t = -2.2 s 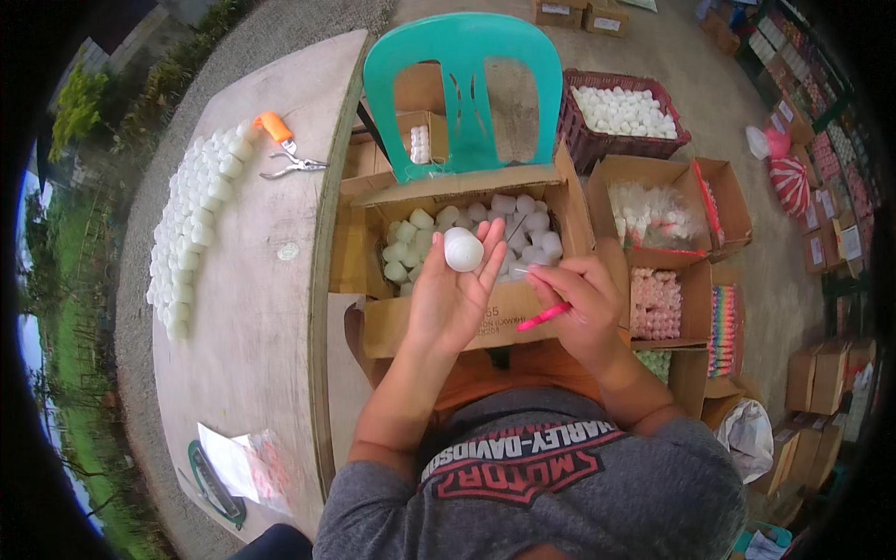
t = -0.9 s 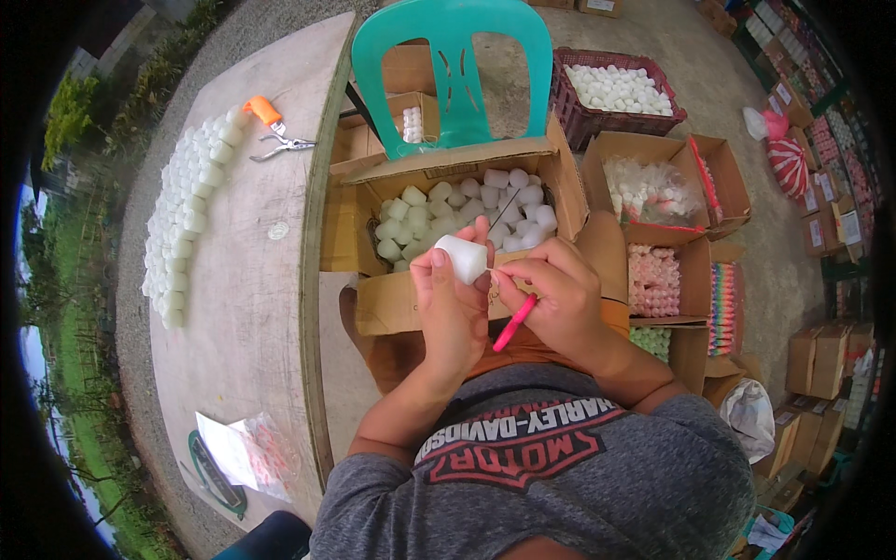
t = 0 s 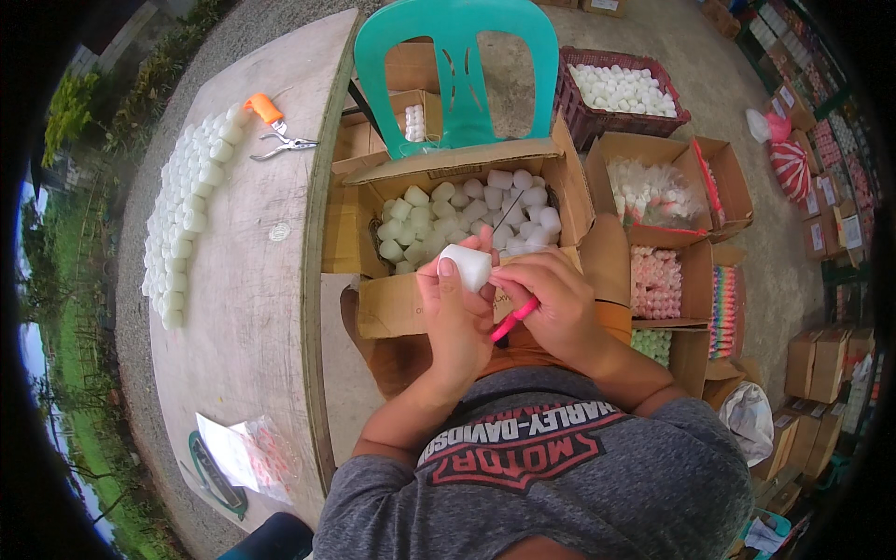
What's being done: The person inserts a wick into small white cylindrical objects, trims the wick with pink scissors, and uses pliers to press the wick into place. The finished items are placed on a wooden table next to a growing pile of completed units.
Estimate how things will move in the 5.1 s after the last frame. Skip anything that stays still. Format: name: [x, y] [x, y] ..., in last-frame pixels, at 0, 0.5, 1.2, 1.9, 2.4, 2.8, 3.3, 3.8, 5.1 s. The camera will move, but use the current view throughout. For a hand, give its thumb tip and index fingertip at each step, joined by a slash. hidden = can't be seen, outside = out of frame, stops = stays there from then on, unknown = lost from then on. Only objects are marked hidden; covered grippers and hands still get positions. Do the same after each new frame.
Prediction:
pink-handled scissors: [518, 316] [520, 320] [521, 318] [532, 311] [537, 314] [527, 324] [534, 319] [528, 347] [535, 317]
small white cylindrical candle: [465, 267] [451, 264] [462, 268] [473, 264] [491, 288] [471, 289] [467, 293] [470, 315] [473, 290]
white wick string: [494, 280] [489, 273] [499, 277] [504, 263] [510, 269] [499, 271] [495, 276] [493, 305] [504, 275]
left hand: [436, 259]/[451, 257] [421, 258]/[444, 248] [443, 262]/[446, 247] [494, 273]/[465, 230] [505, 293]/[502, 271] [488, 270]/[493, 275] [493, 285]/[493, 284] [490, 306]/[489, 308] [492, 283]/[489, 279]
right hand: [503, 285]/[505, 269] [505, 286]/[506, 271] [503, 287]/[505, 270] [515, 276]/[517, 257] [522, 274]/[530, 263] [514, 284]/[518, 272] [508, 288]/[508, 274] [516, 323]/[509, 311] [516, 289]/[520, 262]

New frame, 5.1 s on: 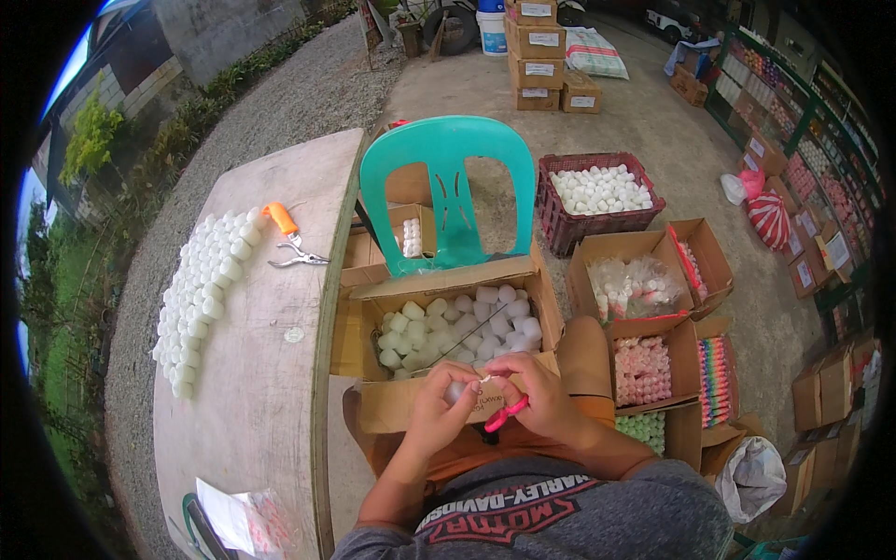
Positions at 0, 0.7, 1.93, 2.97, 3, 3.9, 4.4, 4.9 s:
pink-handled scissors: [511, 412] [512, 423] [522, 406] [496, 435] [494, 437] [492, 444] [505, 441] [545, 388]
small white cylindrical candle: [459, 392] [459, 400] [452, 399] [457, 376] [457, 377] [461, 397] [425, 383] [487, 393]
white wick string: [484, 379] [485, 394] [483, 387] [458, 334] [458, 333] [472, 379] [480, 403] [539, 365]
left hand: [476, 386]/[473, 382] [472, 394]/[472, 389] [471, 393]/[468, 389] [480, 393]/[412, 331] [481, 394]/[410, 332] [488, 416]/[461, 383] [442, 392]/[391, 361] [500, 402]/[487, 364]
right hand: [495, 390]/[497, 368] [491, 406]/[499, 393] [497, 387]/[500, 375] [470, 416]/[454, 395] [469, 419]/[453, 397] [468, 427]/[463, 435] [481, 417]/[482, 432] [546, 357]/[535, 355]

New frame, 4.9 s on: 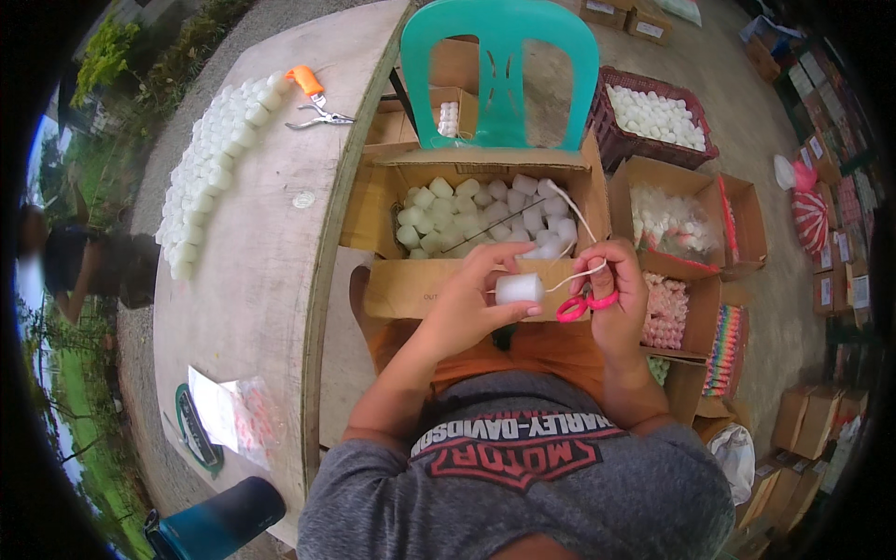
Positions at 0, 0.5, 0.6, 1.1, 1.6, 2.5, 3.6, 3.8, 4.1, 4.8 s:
pink-handled scissors: [587, 298] [601, 277] [624, 260] [561, 282] [518, 339] [515, 329] [563, 320] [565, 327] [549, 344] [556, 309]
small white cylindrical candle: [518, 290] [513, 299] [499, 291] [452, 265] [457, 296] [462, 296] [423, 209] hidden hidden hidden
white wick string: [585, 269] [552, 267] [525, 244] [459, 227] [483, 243] [494, 274] [563, 267] [572, 270] [563, 261] [551, 251]
left hand: [530, 303]/[524, 255] [526, 297]/[527, 282] [505, 277]/[508, 263] [437, 243]/[462, 219] [456, 289]/[500, 239] [473, 295]/[507, 251] [431, 219]/[426, 191] [455, 219]/[447, 190] [535, 253]/[546, 227] [518, 213]/[514, 198]
right hand: [595, 262]/[582, 256] [595, 247]/[605, 225] [635, 224]/[627, 219] [584, 273]/[543, 252] [536, 370]/[490, 348] [507, 345]/[512, 318] [557, 301]/[562, 271] [553, 311]/[560, 284] [530, 327]/[529, 308] [557, 291]/[549, 254]

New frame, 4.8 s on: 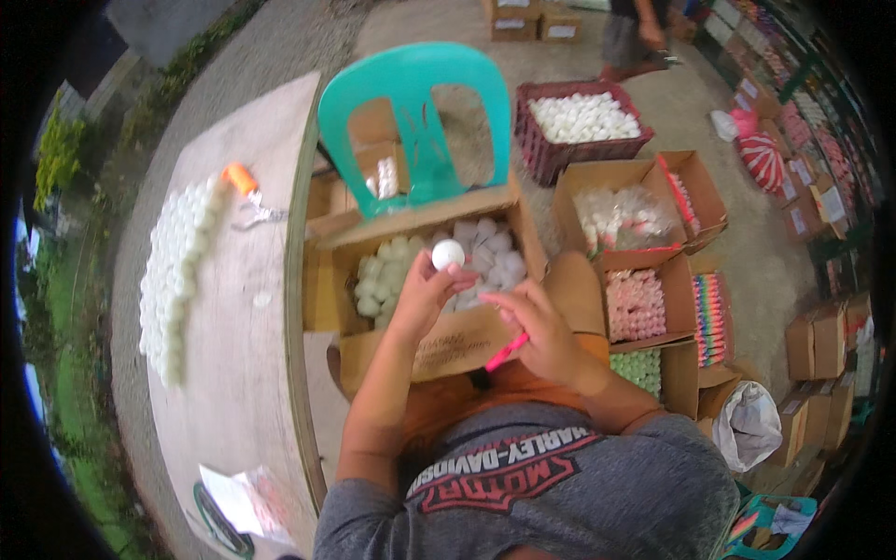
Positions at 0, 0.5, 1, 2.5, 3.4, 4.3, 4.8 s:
pink-handled scissors: [510, 349] [500, 327] [498, 340] [488, 341] [490, 345] [489, 360] [493, 356]
small white cylindrical candle: [448, 256] [451, 294] [463, 302] [443, 306] [437, 306] [448, 313] [427, 307]
white wick string: [490, 297] [520, 247] [526, 252] [530, 261] [528, 264] [535, 273] [468, 319]
left hand: [455, 266]/[451, 251] [428, 289]/[456, 276] [438, 298]/[458, 289] [438, 313]/[429, 285] [427, 312]/[427, 289] [439, 321]/[435, 289] [421, 317]/[413, 282]
right hand: [507, 331]/[488, 302] [499, 313]/[488, 289] [489, 317]/[496, 285] [478, 319]/[479, 307] [485, 317]/[487, 310] [483, 326]/[486, 318] [484, 327]/[485, 317]

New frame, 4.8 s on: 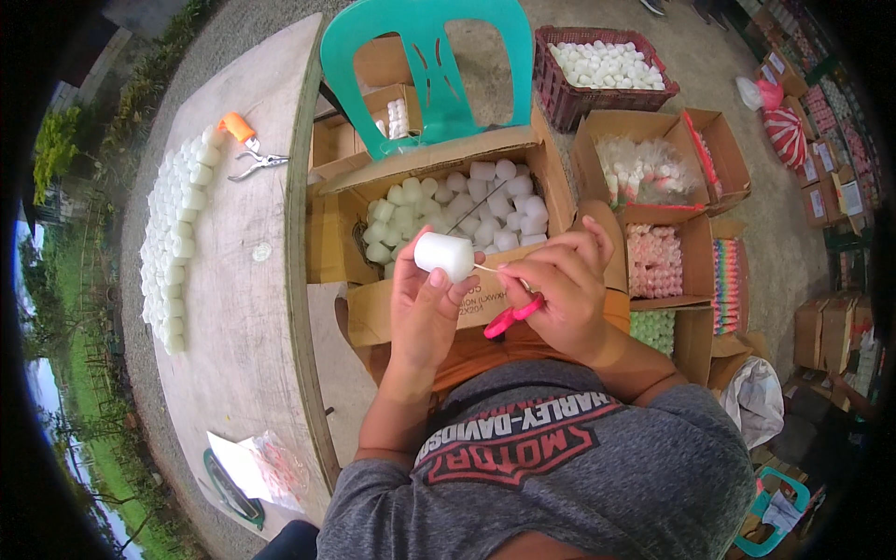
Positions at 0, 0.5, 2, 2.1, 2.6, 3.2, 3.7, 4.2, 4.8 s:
pink-handled scissors: [517, 314] [513, 314] [523, 307] [529, 303] [515, 320] [511, 359] [519, 327] stops
small white cylindrical candle: [444, 256] [456, 263] [449, 297] [452, 304] [460, 312] [446, 317] stops
white wick string: [490, 270] [493, 267] [493, 276] [499, 274] [488, 292] [481, 314] [483, 290] [490, 292] [484, 297]
left hand: [437, 268]/[428, 228] [453, 277]/[437, 231] [470, 288]/[465, 287] [473, 290]/[469, 286] [490, 301]/[487, 294] [482, 327]/[478, 322] [476, 298]/[475, 292] stops
right hand: [508, 280]/[510, 269] [505, 284]/[503, 268] [517, 274]/[519, 266] [523, 270]/[528, 262] [497, 290]/[499, 280] [501, 330]/[498, 324] [501, 297]/[500, 288] [507, 290]/[512, 280] [496, 308]/[498, 291]

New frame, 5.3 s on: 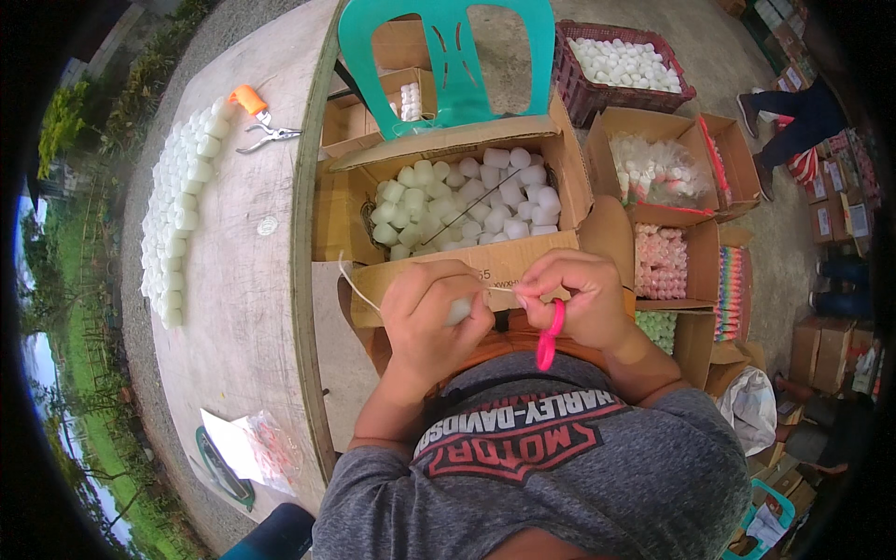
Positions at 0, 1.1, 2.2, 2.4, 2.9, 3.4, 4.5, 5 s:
pink-handled scissors: [552, 330] [571, 312] [526, 334] [507, 340] [499, 337] [535, 273] [566, 264] [568, 283]
small white cylindrical candle: [458, 309] [495, 297] [419, 307] [433, 312] [444, 314] [416, 276] [368, 210] hidden
white wick string: [498, 288] [529, 280] [458, 216] [472, 234] [482, 279] [416, 204] [322, 193] [542, 255]
left hand: [474, 293]/[471, 287] [499, 303]/[514, 283] [414, 307]/[450, 246] [434, 308]/[472, 258] [450, 309]/[491, 272] [392, 260]/[443, 242] [372, 194]/[358, 186] [520, 243]/[518, 228]
right hand: [525, 300]/[525, 293] [549, 275]/[545, 272] [539, 375]/[491, 340] [505, 383]/[477, 335] [497, 373]/[476, 340] [502, 292]/[510, 263] [558, 257]/[583, 233] [566, 280]/[560, 255]

